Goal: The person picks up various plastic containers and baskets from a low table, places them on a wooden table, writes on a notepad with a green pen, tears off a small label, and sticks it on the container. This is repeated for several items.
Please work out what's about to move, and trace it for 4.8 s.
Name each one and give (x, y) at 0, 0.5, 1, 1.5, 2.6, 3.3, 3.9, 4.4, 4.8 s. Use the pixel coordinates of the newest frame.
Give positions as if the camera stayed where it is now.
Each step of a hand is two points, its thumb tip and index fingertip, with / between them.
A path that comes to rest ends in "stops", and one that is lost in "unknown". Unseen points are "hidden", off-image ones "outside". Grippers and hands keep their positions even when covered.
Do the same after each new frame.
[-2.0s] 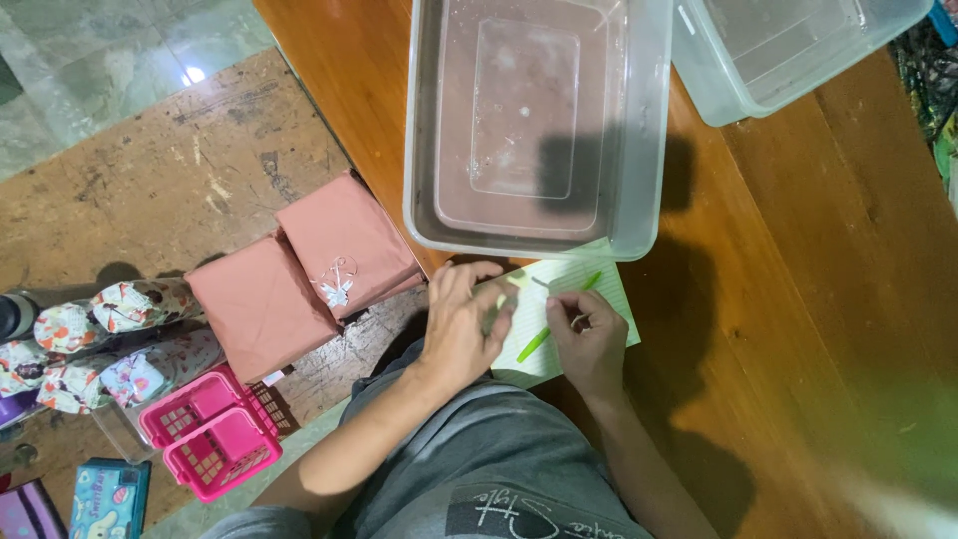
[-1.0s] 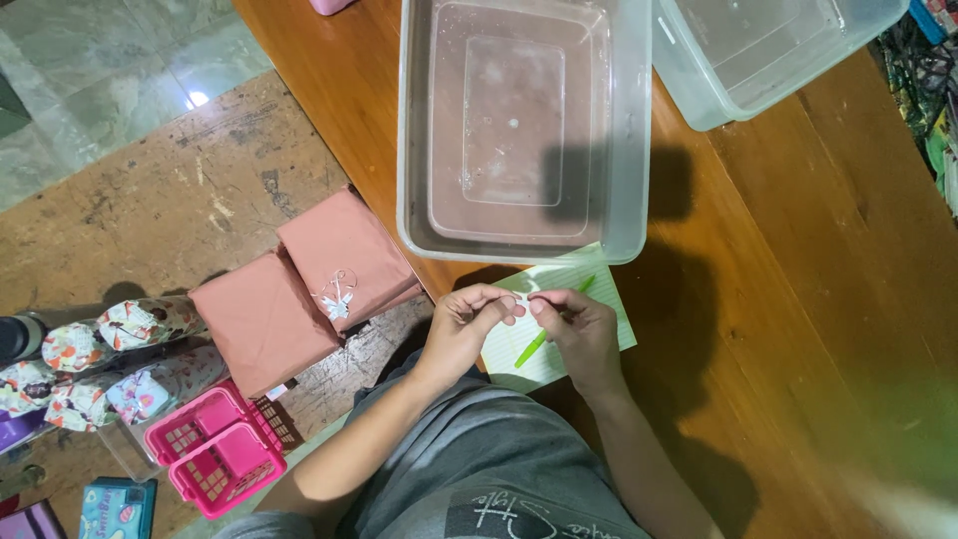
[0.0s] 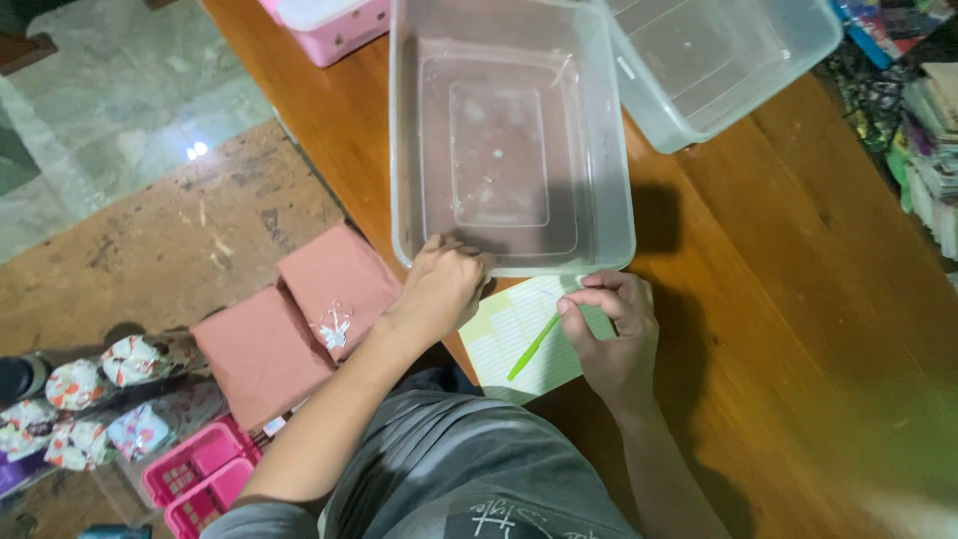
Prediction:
clear rectangular plastic container: (509, 142) (544, 189) (551, 198) (554, 198) (525, 200) (773, 92) (760, 16) (745, 4) (740, 3)
small white label sticker: (564, 289) (572, 292) (547, 278) (553, 268) (533, 283) (725, 164) (696, 40) (669, 39) (654, 51)
left hand: (480, 280)/(495, 261) (505, 281)/(550, 248) (509, 284)/(541, 240) (541, 276)/(548, 239) (491, 282)/(499, 240) (523, 203)/(524, 189) (545, 224)/(538, 202) (553, 229)/(546, 204) (554, 228)/(547, 204)
right hand: (561, 305)/(571, 298) (586, 309)/(603, 309) (561, 293)/(574, 300) (559, 280)/(577, 296) (611, 305)/(645, 282) (848, 233)/(887, 244) (741, 84)/(760, 87) (700, 84)/(717, 90) (677, 94)/(691, 95)

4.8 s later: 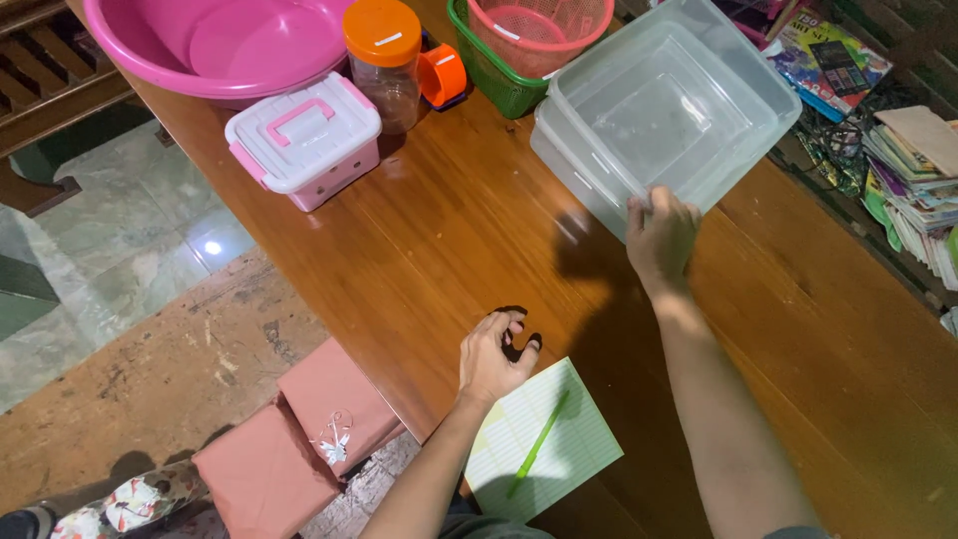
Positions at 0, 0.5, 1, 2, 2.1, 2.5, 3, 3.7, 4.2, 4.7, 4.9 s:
clear rectangular plastic container: (672, 109) (670, 114) (670, 118) (665, 129) (668, 132) (668, 132) (668, 132) (668, 132) hidden hidden hidden
left hand: (534, 342)/(523, 318) (533, 344)/(522, 320) (532, 344)/(520, 322) (530, 347)/(518, 325) (530, 347)/(520, 326) (511, 341)/(513, 324) (440, 404)/(426, 373) outside outside outside outside
right hand: (630, 198)/(644, 197) (648, 197)/(643, 174) (639, 212)/(634, 186) (632, 219)/(639, 185) (599, 244)/(606, 216) (540, 330)/(536, 303) (464, 393)/(468, 369) outside/(359, 537) outside outside outside

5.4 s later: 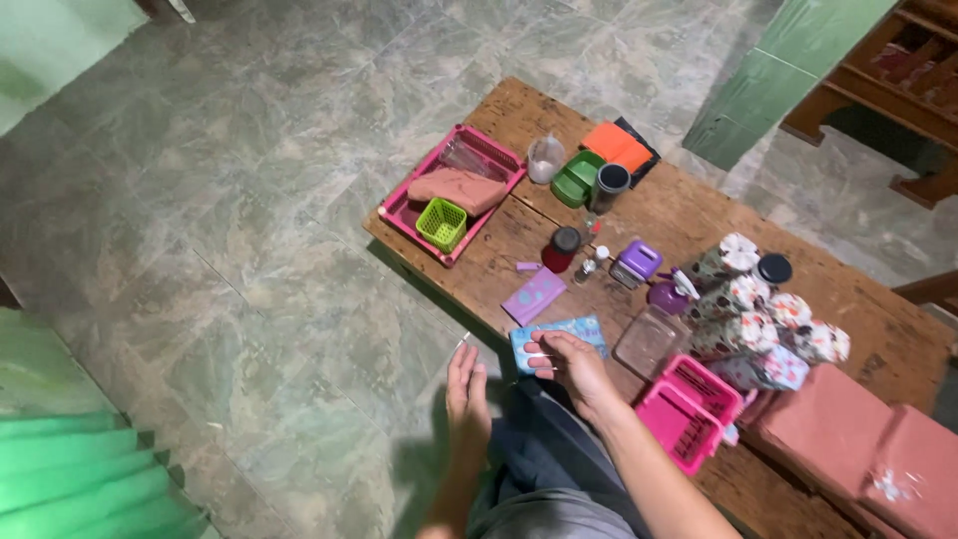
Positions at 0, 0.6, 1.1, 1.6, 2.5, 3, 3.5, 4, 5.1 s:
small lime green perforated basket: (442, 223) (442, 223) (442, 223) (442, 223) (431, 218) (432, 225) (423, 196) (442, 156) (538, 188)
left hand: (476, 367)/(466, 342) (413, 241)/(408, 230) (394, 175)/(395, 168) (390, 165)/(394, 159) (398, 170)/(402, 165) (398, 165)/(404, 161) (394, 175)/(399, 156) (422, 168)/(434, 101) (506, 193)/(550, 175)
right hand: (550, 336)/(535, 337) (484, 228)/(473, 229) (476, 200)/(466, 199) (452, 204)/(451, 208) (430, 220)/(447, 219) (437, 229)/(452, 229) (444, 200)/(446, 200) (472, 175)/(472, 171) (558, 227)/(589, 216)

